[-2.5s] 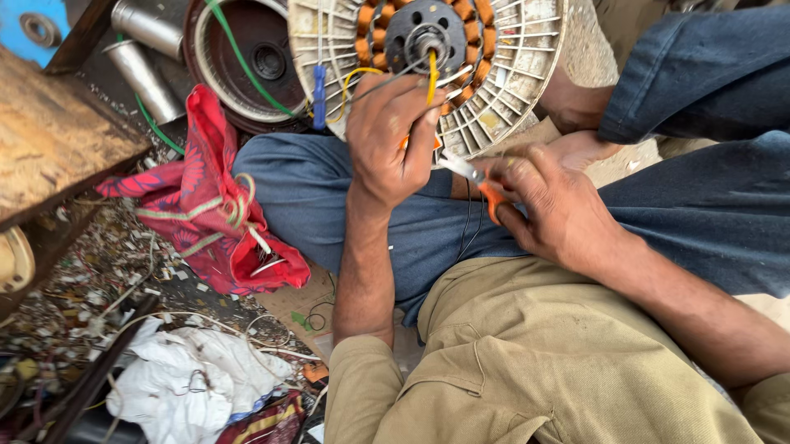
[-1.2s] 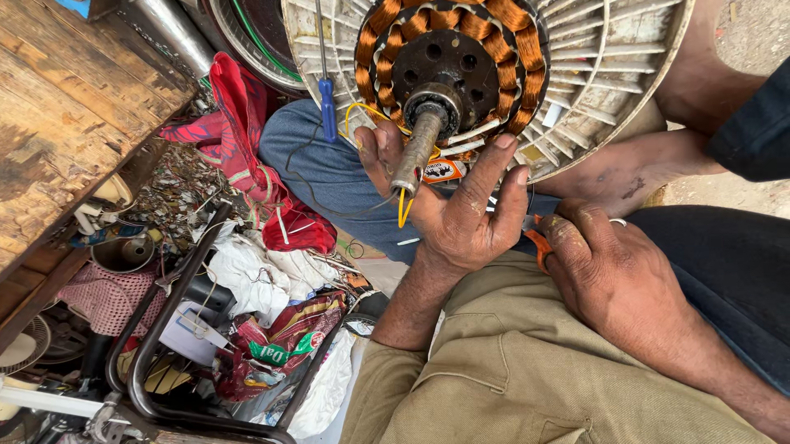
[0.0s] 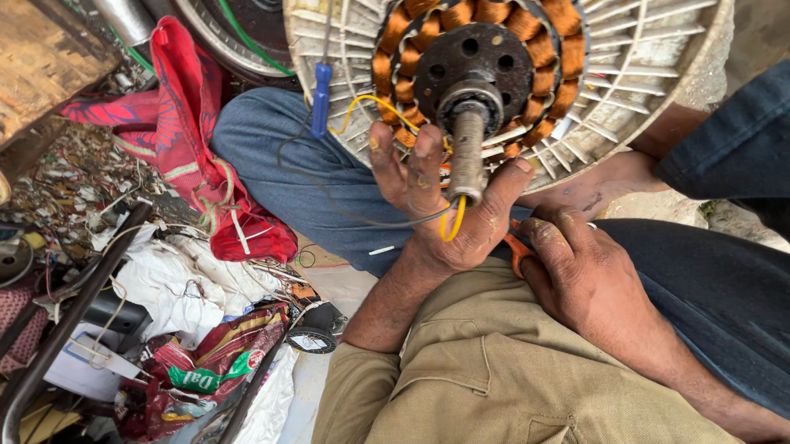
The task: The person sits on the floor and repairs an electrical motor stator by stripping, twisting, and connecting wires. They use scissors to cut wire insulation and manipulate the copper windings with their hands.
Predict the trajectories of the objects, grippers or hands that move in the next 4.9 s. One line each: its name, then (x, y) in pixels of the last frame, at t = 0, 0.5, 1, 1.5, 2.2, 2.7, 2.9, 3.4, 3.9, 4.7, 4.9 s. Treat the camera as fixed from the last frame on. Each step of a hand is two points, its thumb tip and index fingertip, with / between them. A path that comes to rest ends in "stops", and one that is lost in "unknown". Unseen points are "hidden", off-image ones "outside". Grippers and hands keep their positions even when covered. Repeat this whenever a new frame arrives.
orange-handled scissors: (516, 244) (524, 232) (532, 227) (517, 249) (534, 256) (521, 259) (507, 232) (506, 222) stops
left hand: (522, 170)/(522, 165) (513, 159)/(527, 152) (507, 167)/(490, 150) (468, 195)/(443, 183) (470, 202)/(455, 197) (452, 200)/(462, 204) (469, 198)/(462, 205) (508, 170)/(483, 174) (497, 195)/(516, 175) (504, 149)/(500, 137) (499, 160)/(507, 145)
right hand: (519, 264)/(524, 223) (532, 262)/(536, 222) (546, 263)/(549, 225) (534, 282)/(537, 242) (532, 284)/(555, 264) (540, 291)/(538, 266) (536, 265)/(529, 239) (533, 249)/(523, 225) stops

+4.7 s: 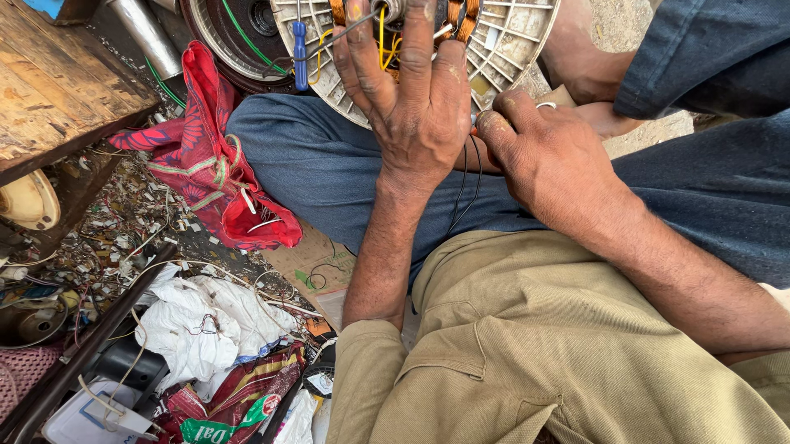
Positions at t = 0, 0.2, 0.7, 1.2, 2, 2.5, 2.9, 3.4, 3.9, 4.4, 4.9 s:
orange-handled scissors: (475, 130) (474, 127) (475, 129) (476, 130) (478, 132) (476, 131) (474, 137) (449, 206) (409, 198) (398, 179) (416, 136)
left hand: (455, 55)/(450, 45) (454, 66)/(455, 48) (453, 71)/(459, 51) (446, 65)/(453, 52) (456, 67)/(454, 49) (454, 66)/(459, 55) (385, 121)/(377, 109) (426, 190)/(423, 169) (394, 181)/(393, 165) (438, 136)/(417, 120) (451, 107)/(430, 88)
right hand: (502, 147)/(486, 121) (501, 148)/(486, 124) (499, 154)/(491, 127) (492, 151)/(491, 126) (503, 158)/(494, 129) (497, 158)/(493, 129) (499, 160)/(488, 127) (471, 227)/(457, 190) (489, 152)/(488, 109) (478, 127)/(487, 97) (487, 138)/(498, 106)

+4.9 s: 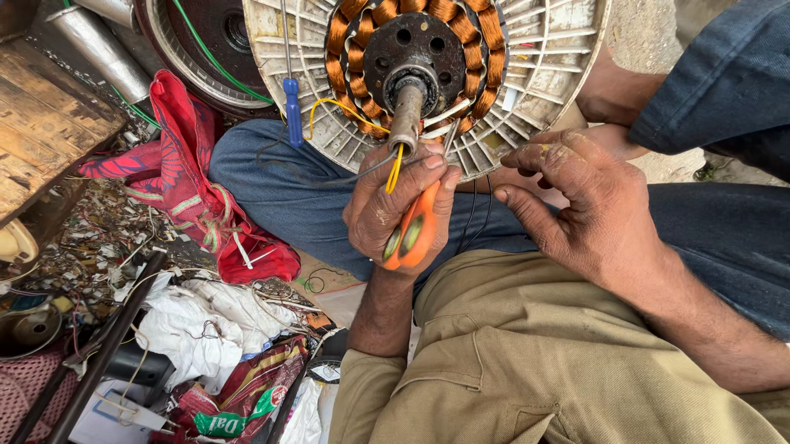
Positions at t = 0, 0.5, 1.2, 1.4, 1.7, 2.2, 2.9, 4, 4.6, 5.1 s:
orange-handled scissors: (423, 210) (429, 203) (458, 211) (467, 214) (469, 215) (473, 229) (435, 250) (435, 193) (432, 193) (439, 187)
left hand: (462, 170)/(440, 160) (467, 167)/(441, 156) (484, 185)/(464, 170) (486, 203)/(478, 175) (485, 205)/(482, 179) (483, 206)/(487, 187) (460, 232)/(449, 207) (462, 166)/(444, 151) (463, 167)/(446, 152) (466, 161)/(449, 145)
right hand: (502, 198)/(515, 163) (499, 198)/(511, 161) (498, 200)/(511, 162) (498, 198)/(509, 164) (500, 183)/(515, 139) (492, 154)/(477, 119) (490, 165)/(474, 128) (490, 172)/(485, 135) stops

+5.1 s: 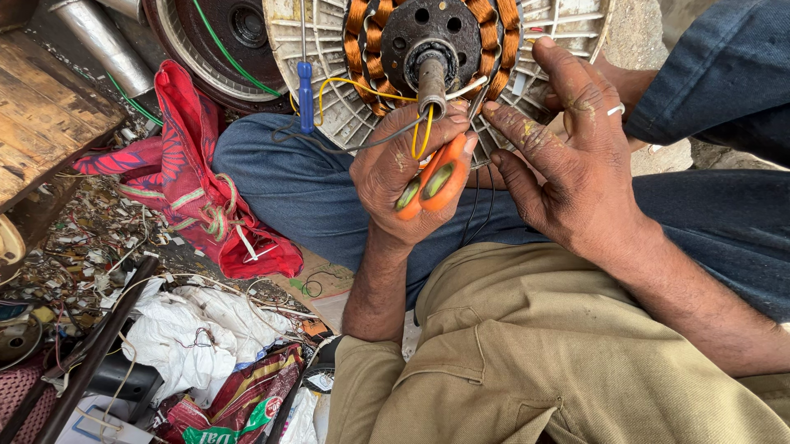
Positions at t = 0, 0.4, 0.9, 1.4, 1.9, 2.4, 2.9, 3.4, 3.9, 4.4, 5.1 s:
orange-handled scissors: (447, 163) (428, 168) (473, 266) (559, 223) (588, 175) (526, 211) (459, 245) (432, 208) (439, 213) hidden hidden
left hand: (473, 139)/(458, 119) (460, 147)/(446, 129) (496, 266)/(490, 229) (363, 204)/(343, 199) (328, 171)/(308, 166) (347, 177)/(325, 174) (404, 176)/(383, 168) (422, 170)/(398, 165) (455, 154)/(434, 158) (402, 169)/(387, 169) (396, 140)/(373, 139)
right hand: (495, 156)/(492, 112) (494, 157)/(490, 114) (523, 206)/(505, 186) (574, 238)/(568, 201) (631, 188)/(605, 156) (576, 188)/(547, 164) (504, 216)/(488, 193) (497, 178)/(481, 161) (474, 169)/(463, 158) (454, 164)/(440, 166) (468, 175)/(468, 167)

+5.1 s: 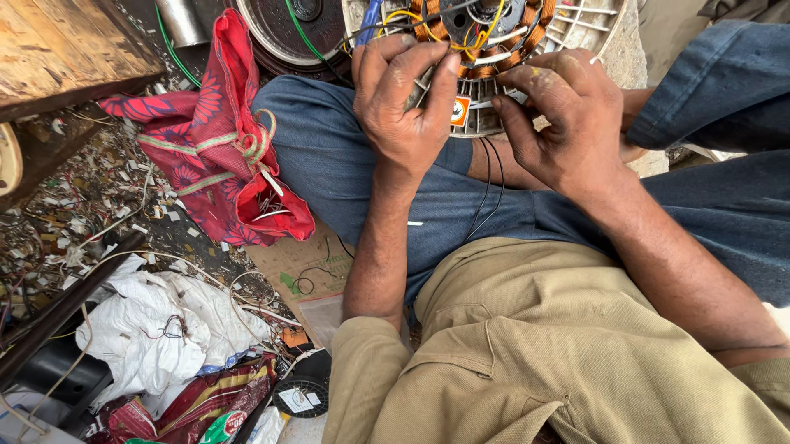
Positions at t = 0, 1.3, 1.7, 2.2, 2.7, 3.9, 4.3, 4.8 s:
small white insulation sleeve: hidden (513, 145) (535, 102) (533, 96) hidden hidden (509, 60) (499, 69)
left hand: (455, 60)/(441, 46) (473, 153)/(463, 136) (448, 61)/(442, 54) (447, 88)/(457, 74) (441, 82)/(448, 72) (461, 78)/(461, 58) (474, 86)/(474, 70) (476, 80)/(471, 65)
right hand: (508, 106)/(514, 87) (496, 156)/(499, 138) (517, 114)/(522, 100) (512, 103)/(520, 93) (494, 53)/(506, 28) (499, 55)/(500, 38) (495, 71)/(490, 52) (483, 80)/(484, 61)

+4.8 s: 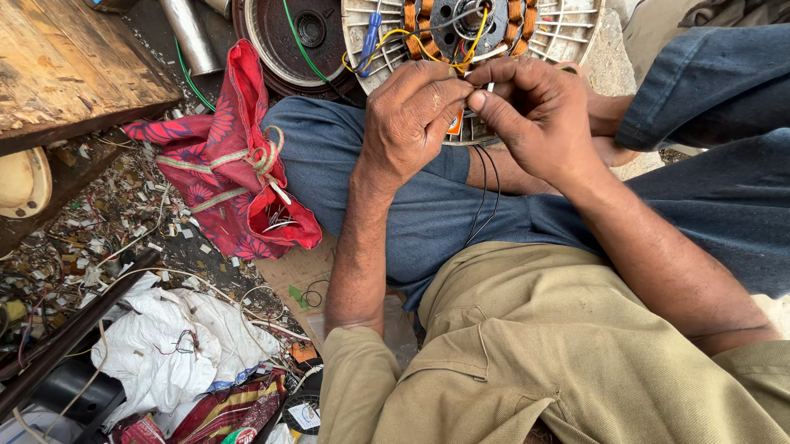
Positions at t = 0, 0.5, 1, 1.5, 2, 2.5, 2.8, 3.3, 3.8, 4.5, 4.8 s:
left hand: (469, 99)/(464, 86) (461, 81)/(453, 81) (440, 63)/(433, 65) (450, 74)/(439, 66) (469, 91)/(466, 80) (483, 84)/(481, 72) (493, 77)/(491, 68) (488, 79)/(487, 71) (479, 76)/(485, 70) (477, 81)/(483, 70) (465, 93)/(473, 76)
right hand: (476, 98)/(476, 82) (477, 79)/(481, 86) (497, 96)/(497, 103) (486, 92)/(488, 85) (484, 91)/(482, 78) (505, 72)/(506, 57) (508, 71)/(512, 60) (507, 85)/(509, 65) (503, 96)/(506, 78) (497, 99)/(498, 81) (509, 111)/(504, 91)

